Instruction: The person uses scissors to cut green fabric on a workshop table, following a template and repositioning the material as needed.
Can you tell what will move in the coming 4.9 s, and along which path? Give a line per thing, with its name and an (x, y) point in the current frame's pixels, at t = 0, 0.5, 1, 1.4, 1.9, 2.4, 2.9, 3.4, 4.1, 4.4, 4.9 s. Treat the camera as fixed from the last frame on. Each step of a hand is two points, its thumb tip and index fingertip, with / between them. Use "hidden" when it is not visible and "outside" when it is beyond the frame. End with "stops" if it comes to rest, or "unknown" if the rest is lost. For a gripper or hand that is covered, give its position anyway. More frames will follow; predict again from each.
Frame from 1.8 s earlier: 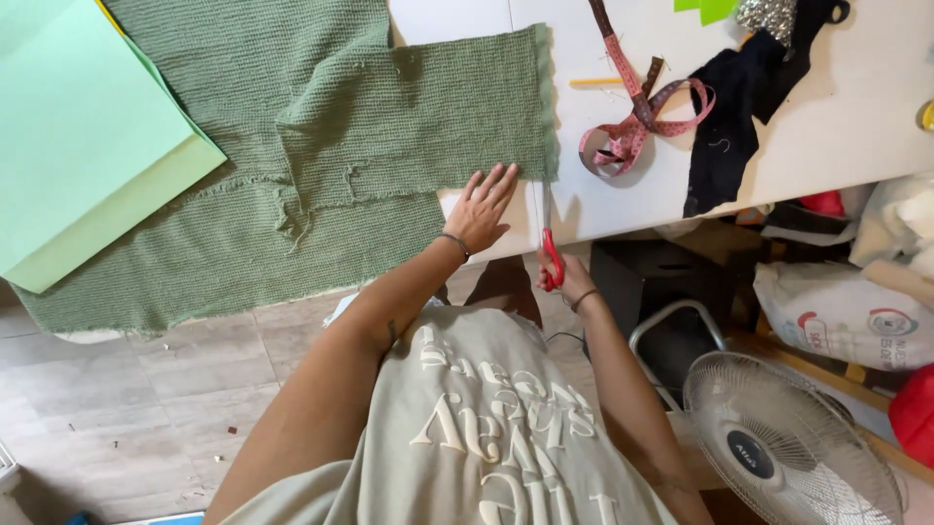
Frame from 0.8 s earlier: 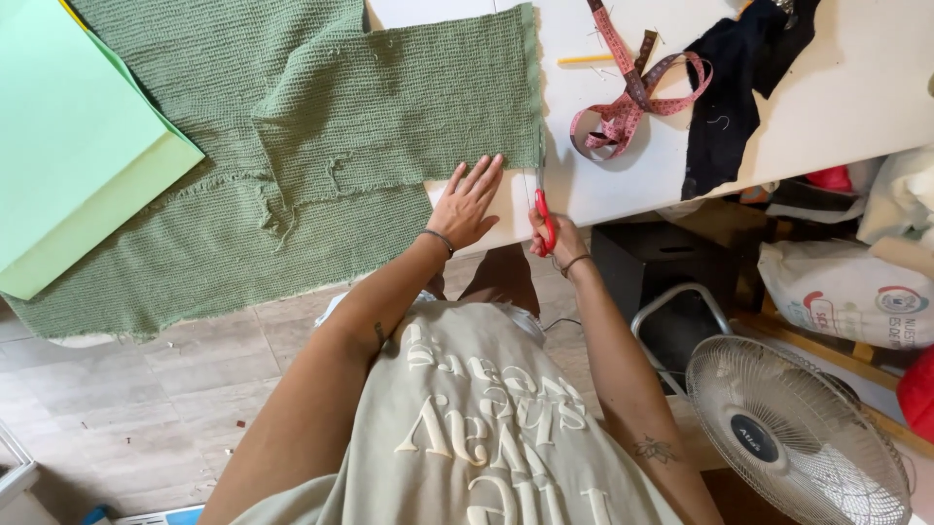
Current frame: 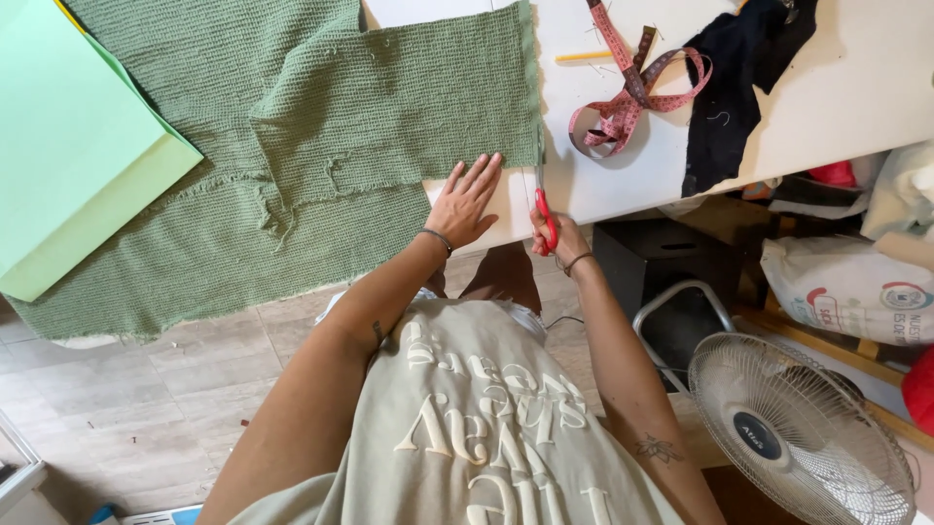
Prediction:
red-handled scissors: (540, 194) (540, 198) (536, 198) (534, 199) (538, 198) (536, 191) (534, 179) (537, 180) (535, 165) (534, 148) (537, 142)
right hand: (526, 206)/(533, 234) (525, 214)/(536, 238) (523, 210)/(529, 238) (520, 213)/(527, 241) (522, 212)/(529, 240) (520, 206)/(529, 233) (518, 188)/(526, 219) (519, 192)/(528, 223) (516, 178)/(524, 208) (519, 156)/(525, 190) (522, 151)/(528, 187)

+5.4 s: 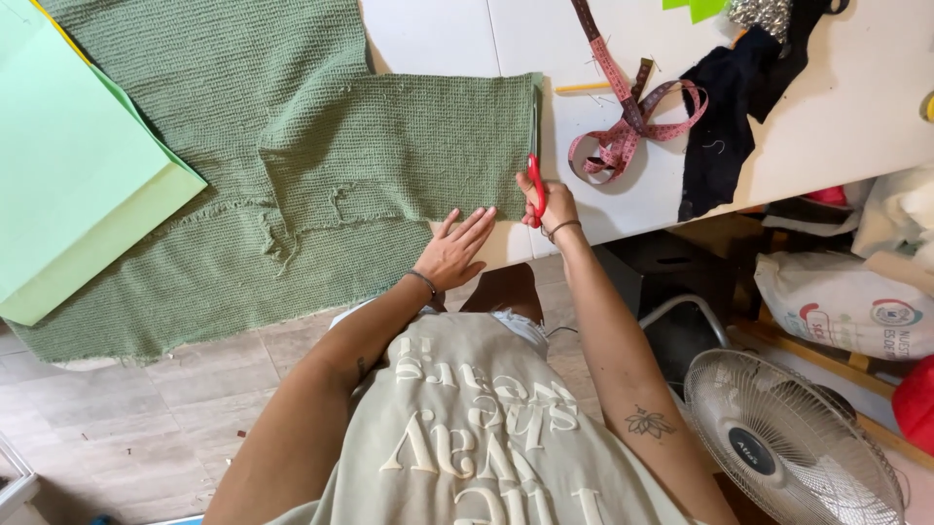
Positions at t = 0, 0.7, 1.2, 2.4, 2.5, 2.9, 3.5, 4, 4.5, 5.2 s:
red-handled scissors: (533, 160) (536, 146) (537, 132) (729, 82) (769, 73) (767, 71) (677, 94) (599, 149) (623, 152) (537, 219)
small green fabric rectangle: (409, 149) (409, 149) (408, 149) (431, 131) (475, 132) (497, 122) (497, 114) (495, 120) (508, 131) (506, 129)
left hand: (485, 264)/(497, 222) (485, 264)/(498, 223) (484, 264)/(497, 223) (579, 196)/(562, 150) (616, 197)/(605, 151) (549, 211)/(543, 183) (429, 208)/(398, 215) (395, 204)/(406, 222) (430, 229)/(408, 230) (467, 226)/(462, 227)
right hand: (514, 171)/(526, 203) (517, 155)/(528, 190) (517, 140)/(527, 178) (715, 123)/(748, 110) (759, 115)/(786, 105) (745, 115)/(770, 99) (655, 138)/(690, 117) (639, 149)/(629, 137) (618, 177)/(643, 152) (542, 223)/(569, 224)

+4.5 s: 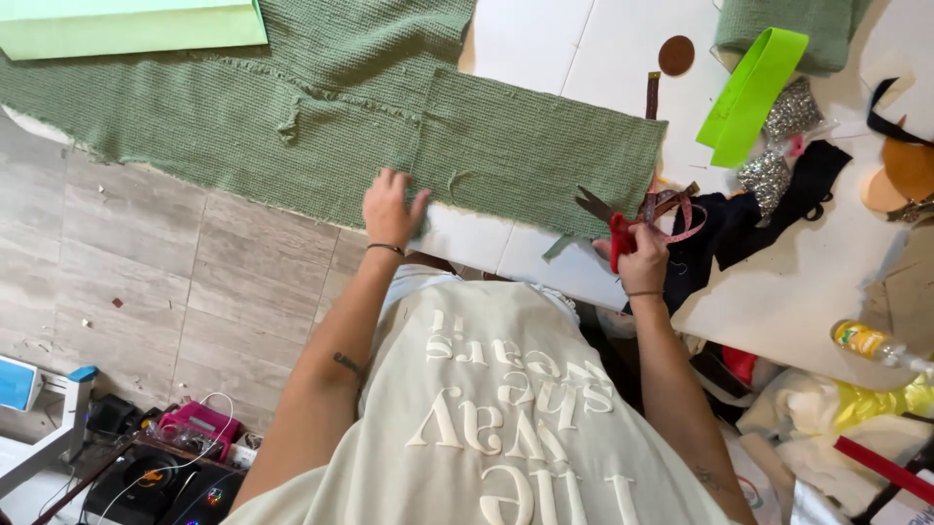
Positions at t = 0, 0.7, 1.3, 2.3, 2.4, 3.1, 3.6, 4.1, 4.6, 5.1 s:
red-handled scissors: (613, 223) (518, 238) (509, 225) (467, 217) (465, 217) (646, 167) (672, 148) (752, 178) (802, 137) (800, 61)
small green fabric rectangle: (536, 153) (535, 154) (529, 150) (530, 149) (529, 148) (540, 156) (542, 163) (667, 140) (602, 214) (643, 65)
left hand: (427, 193)/(408, 182) (457, 213)/(451, 213) (457, 231)/(455, 234) (454, 235)/(452, 237) (456, 238)/(453, 239) (431, 180)/(404, 166) (450, 159)/(441, 163) (608, 135)/(583, 140) (746, 191)/(740, 179) outside/(680, 4)
right hand: (598, 241)/(627, 232) (520, 242)/(541, 258) (514, 236)/(538, 240) (471, 230)/(499, 233) (470, 231)/(497, 231) (625, 198)/(665, 187) (654, 180)/(674, 179) (712, 188)/(732, 192) (707, 198)/(751, 147) (758, 41)/(797, 36)

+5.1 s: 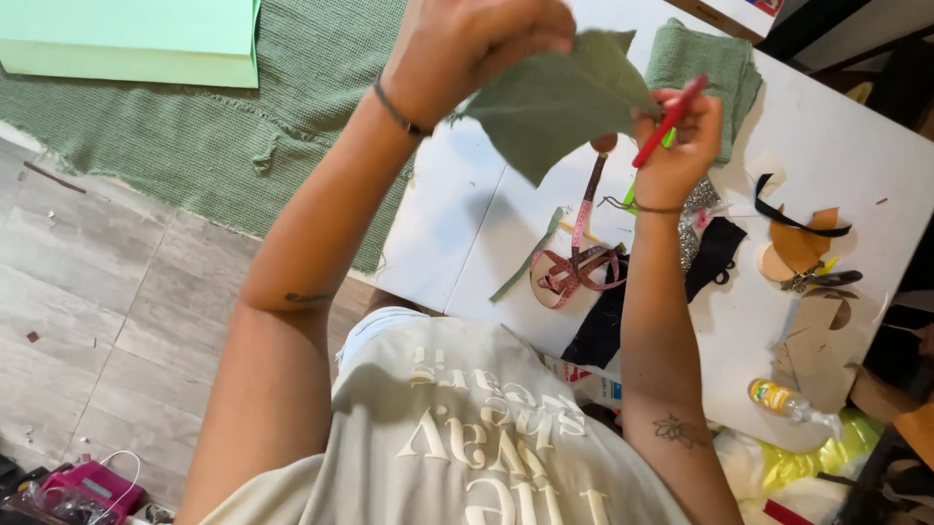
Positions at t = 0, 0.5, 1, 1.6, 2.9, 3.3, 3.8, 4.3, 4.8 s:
red-handled scissors: (671, 120) (585, 233) (556, 308) (464, 327) (450, 300) (452, 286) (448, 328) (452, 300) (453, 285)
small green fabric rectangle: (555, 105) (523, 153) (523, 153) (523, 153) (513, 196) stops
left hand: (565, 32)/(558, 38) (492, 301)/(488, 288) (454, 273)/(444, 256) (448, 269)/(442, 269) (450, 276)/(448, 278) (451, 278)/(450, 277) (441, 256)/(440, 256) (454, 259)/(450, 259) (453, 258)/(450, 264)
right hand: (643, 104)/(666, 101) (569, 246)/(588, 238) (545, 330)/(551, 326) (454, 342)/(458, 361) (436, 309)/(439, 332) (450, 290)/(438, 316) (442, 336)/(433, 360) (444, 307)/(438, 331) (444, 292)/(441, 310)

